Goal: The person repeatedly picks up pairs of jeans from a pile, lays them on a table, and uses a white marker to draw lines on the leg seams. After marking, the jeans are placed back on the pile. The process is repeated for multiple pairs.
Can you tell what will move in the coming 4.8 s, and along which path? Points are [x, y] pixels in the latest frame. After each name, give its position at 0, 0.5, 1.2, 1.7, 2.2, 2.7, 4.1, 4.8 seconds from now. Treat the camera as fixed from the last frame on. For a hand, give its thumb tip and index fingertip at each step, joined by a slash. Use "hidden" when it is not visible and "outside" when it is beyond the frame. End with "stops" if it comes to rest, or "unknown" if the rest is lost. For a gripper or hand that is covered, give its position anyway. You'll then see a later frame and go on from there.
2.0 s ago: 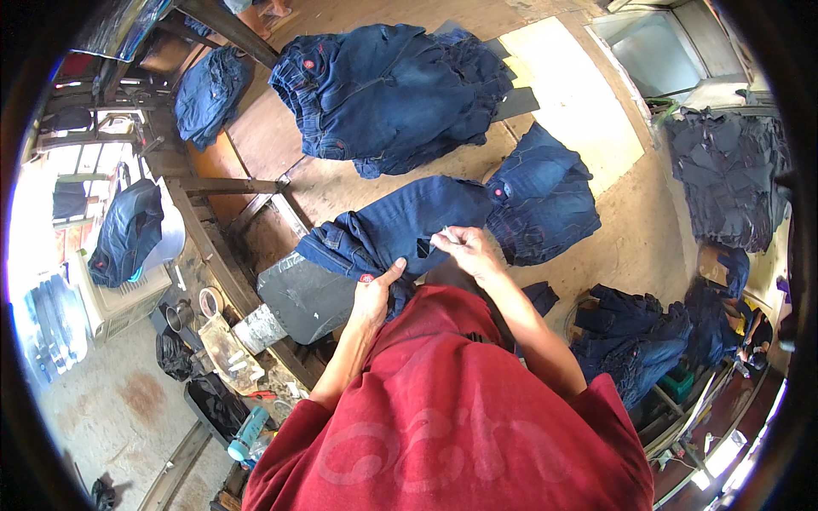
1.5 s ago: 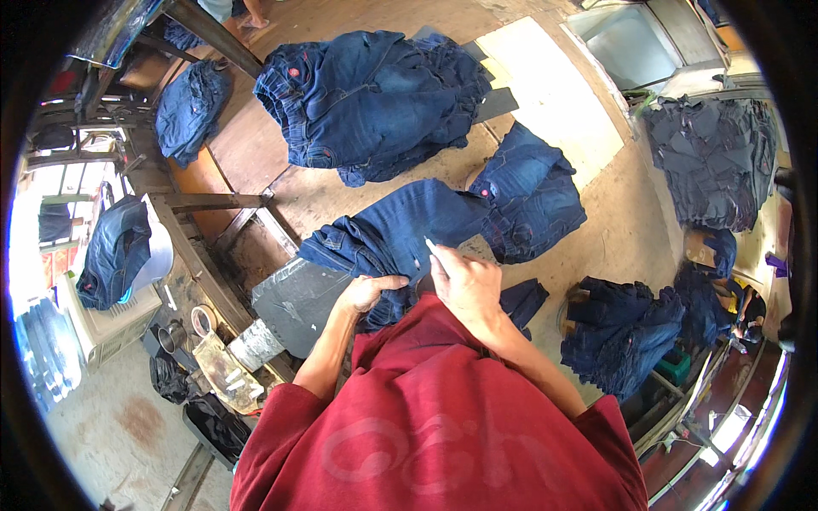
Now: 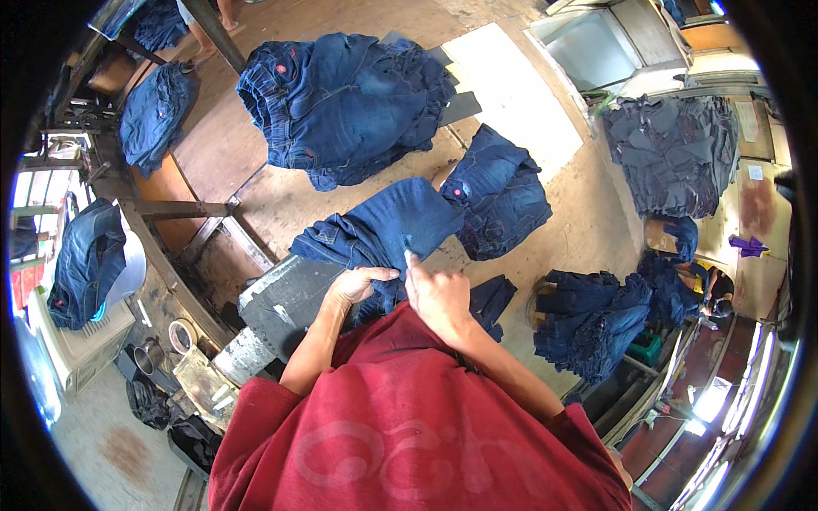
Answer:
small white marker tool: [408, 254] [405, 266] [519, 145] [418, 276] [433, 277] [384, 282] [351, 280] [352, 275]
blue jeans with red patch: [381, 230] [380, 232] [411, 206] [385, 223] [345, 268] [341, 271] [345, 265] [347, 260]
left hand: [391, 273]/[396, 271] [388, 273]/[396, 271] [392, 289]/[381, 263] [316, 238]/[335, 227] [309, 348]/[303, 330] [356, 215]/[316, 199] [348, 194]/[330, 215] [348, 193]/[331, 216]
right hand: [414, 272]/[415, 255] [415, 279]/[413, 266] [498, 138]/[507, 154] [406, 292]/[418, 268] [411, 279]/[424, 279] [377, 284]/[376, 272] [356, 286]/[349, 279] [356, 283]/[351, 276]

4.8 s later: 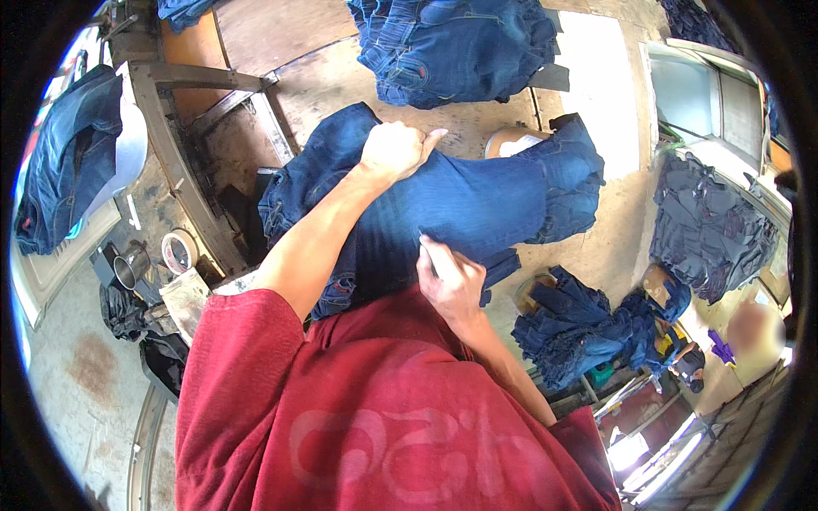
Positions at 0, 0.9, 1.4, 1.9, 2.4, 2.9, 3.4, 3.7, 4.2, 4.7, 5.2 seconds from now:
small white marker tool: [424, 241] [427, 243] [426, 239] [426, 243] [464, 220] [458, 218] [462, 216] [469, 281] [417, 306] [412, 310] [575, 225]
blue jeans with red patch: [412, 211] [413, 209] [412, 209] [412, 210] [393, 210] [398, 195] [400, 197] [407, 202] [412, 206] [413, 199] [405, 210]
left hand: [445, 138]/[409, 150] [444, 137]/[407, 149] [444, 138]/[407, 150] [444, 138]/[407, 151] [342, 275]/[288, 263] [385, 258]/[367, 235] [372, 273]/[381, 259] [392, 297]/[394, 285] [397, 303]/[401, 288] [386, 298]/[395, 274] [320, 263]/[319, 243]
right hand: [425, 252]/[424, 244] [427, 248]/[425, 244] [427, 246]/[427, 243] [430, 248]/[428, 242] [451, 233]/[469, 217] [436, 240]/[455, 225] [439, 241]/[463, 219] [470, 288]/[479, 280] [427, 323]/[438, 299] [425, 319]/[431, 304] [556, 212]/[559, 218]

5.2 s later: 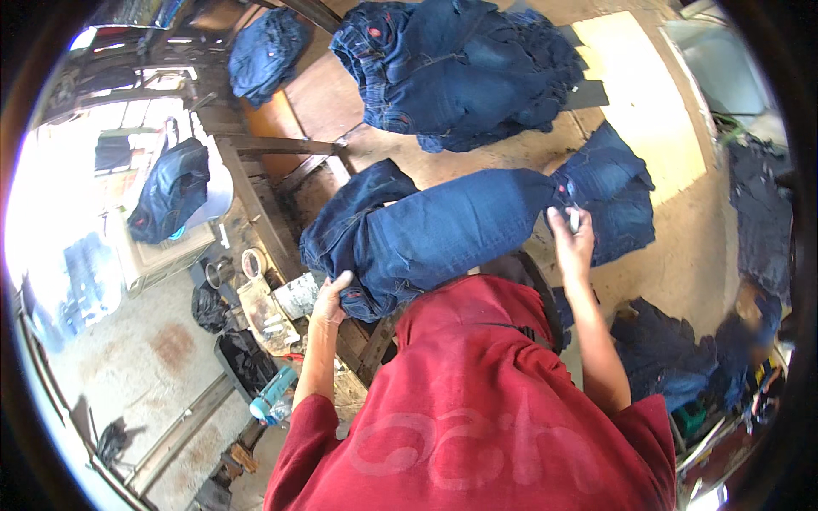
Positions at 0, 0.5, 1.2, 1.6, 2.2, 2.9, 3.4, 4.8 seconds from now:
small white marker tool: [573, 220] [636, 179] [708, 194] [618, 292] [577, 224] [645, 223] [504, 255] [626, 221]
blue jeans with red patch: [422, 233] [465, 208] [517, 48] [466, 60] [468, 73] stops
blue jeans with red patch: [610, 189] [610, 189] [610, 189] [610, 189] [608, 191] [642, 189] [525, 173] [478, 214]
left hand: [347, 272]/[354, 261] [379, 227]/[370, 222] [433, 34]/[406, 23] [422, 94]/[389, 65] [405, 81]/[382, 64] [616, 209]/[615, 218] [471, 154]/[496, 155] [537, 248]/[548, 205]
right hand: [545, 209]/[555, 216] [626, 166]/[629, 188] [700, 182]/[692, 179] [614, 281]/[607, 286] [569, 230]/[581, 231] [625, 221]/[640, 222] [490, 264]/[510, 247] [605, 193]/[605, 196]

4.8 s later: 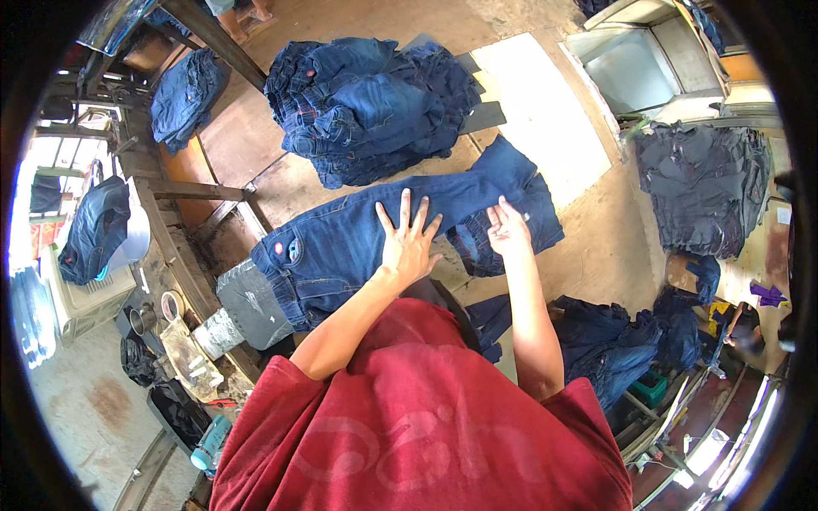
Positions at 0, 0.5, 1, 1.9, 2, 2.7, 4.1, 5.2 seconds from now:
small white marker tool: [524, 217] [566, 196] [304, 282] [531, 144] [498, 158] [383, 225] [383, 236] [385, 228]
blue jeans with red patch: [377, 236] [391, 229] [368, 230] [375, 239] [344, 254] [354, 264] [360, 273] [365, 272]
left hand: [436, 257]/[441, 215] [442, 266]/[445, 221] [441, 253]/[440, 238] [341, 258]/[316, 224] [322, 268]/[297, 236] [411, 186]/[376, 191] [399, 169]/[398, 166] [398, 169]/[398, 163]
right hand: [499, 195]/[499, 199] [539, 169]/[548, 190] [309, 274]/[304, 266] [501, 144]/[521, 154] [486, 164]/[501, 166] [384, 235]/[385, 220] [382, 237]/[381, 225] [387, 231]/[385, 224]

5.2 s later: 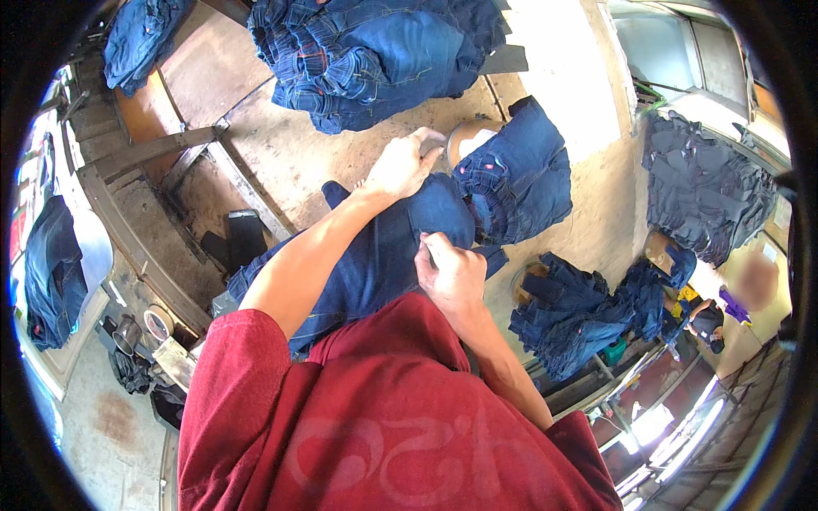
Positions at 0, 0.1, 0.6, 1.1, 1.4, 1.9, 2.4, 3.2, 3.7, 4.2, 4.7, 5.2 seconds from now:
small white marker tool: [424, 239] [424, 226] [425, 225] [485, 211] [471, 252] [507, 215] [335, 268] [340, 267] [343, 259] [341, 254] [344, 254] [348, 257]
blue jeans with red patch: [377, 255] [377, 255] [377, 256] [382, 254] [364, 261] [374, 263] [360, 257] [366, 254] [367, 248] stops
left hand: [439, 152]/[437, 140] [439, 150]/[439, 138] [440, 150]/[439, 138] [443, 155]/[432, 141] [337, 236]/[308, 189] [330, 240]/[319, 225] [336, 239]/[323, 232] [336, 236]/[324, 234] stops
right hand: [426, 241]/[426, 235] [426, 235]/[424, 228] [425, 234]/[425, 224] [479, 223]/[481, 213] [471, 223]/[478, 239] [496, 218]/[502, 215] [341, 277]/[336, 271] [343, 273]/[339, 265] [344, 268]/[341, 261] [343, 264]/[341, 259] [346, 265]/[343, 259] [351, 266]/[350, 257]

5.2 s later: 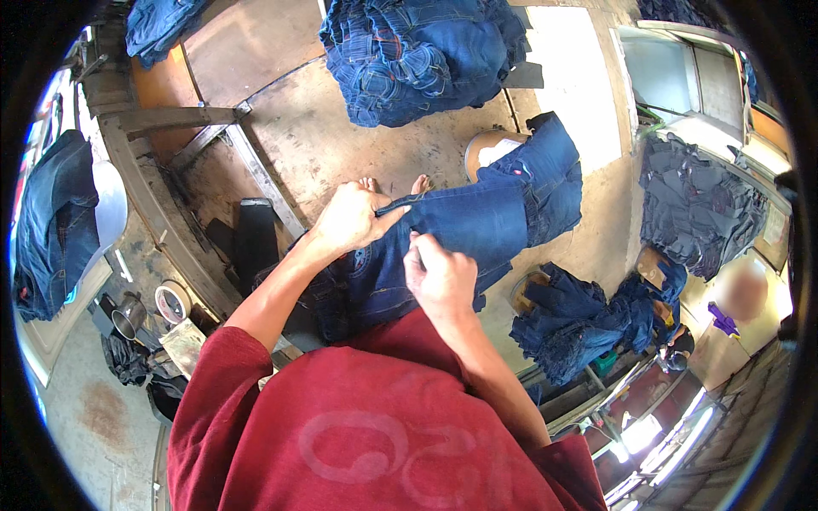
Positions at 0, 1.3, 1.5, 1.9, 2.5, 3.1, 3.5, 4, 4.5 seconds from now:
small white marker tool: [414, 238] [416, 250] [418, 240] [417, 250] [421, 239] [420, 245] [480, 251] [505, 272] [485, 278]
blue jeans with red patch: [432, 227] [432, 235] [433, 232] [431, 236] [433, 232] [434, 235] [419, 250] [419, 247] [425, 244]
left hand: [402, 211]/[383, 212] [403, 204]/[384, 207] [403, 204]/[384, 207] [402, 204]/[386, 205] [402, 204]/[386, 204] [401, 202]/[386, 202] [338, 279]/[292, 259] [357, 269]/[373, 265] [390, 287]/[403, 263]
right hand: [416, 246]/[417, 238] [419, 257]/[417, 249] [419, 250]/[417, 242] [420, 255]/[418, 249] [418, 249]/[420, 242] [425, 253]/[423, 246] [478, 259]/[477, 251] [495, 268]/[494, 255] [479, 279]/[479, 268]

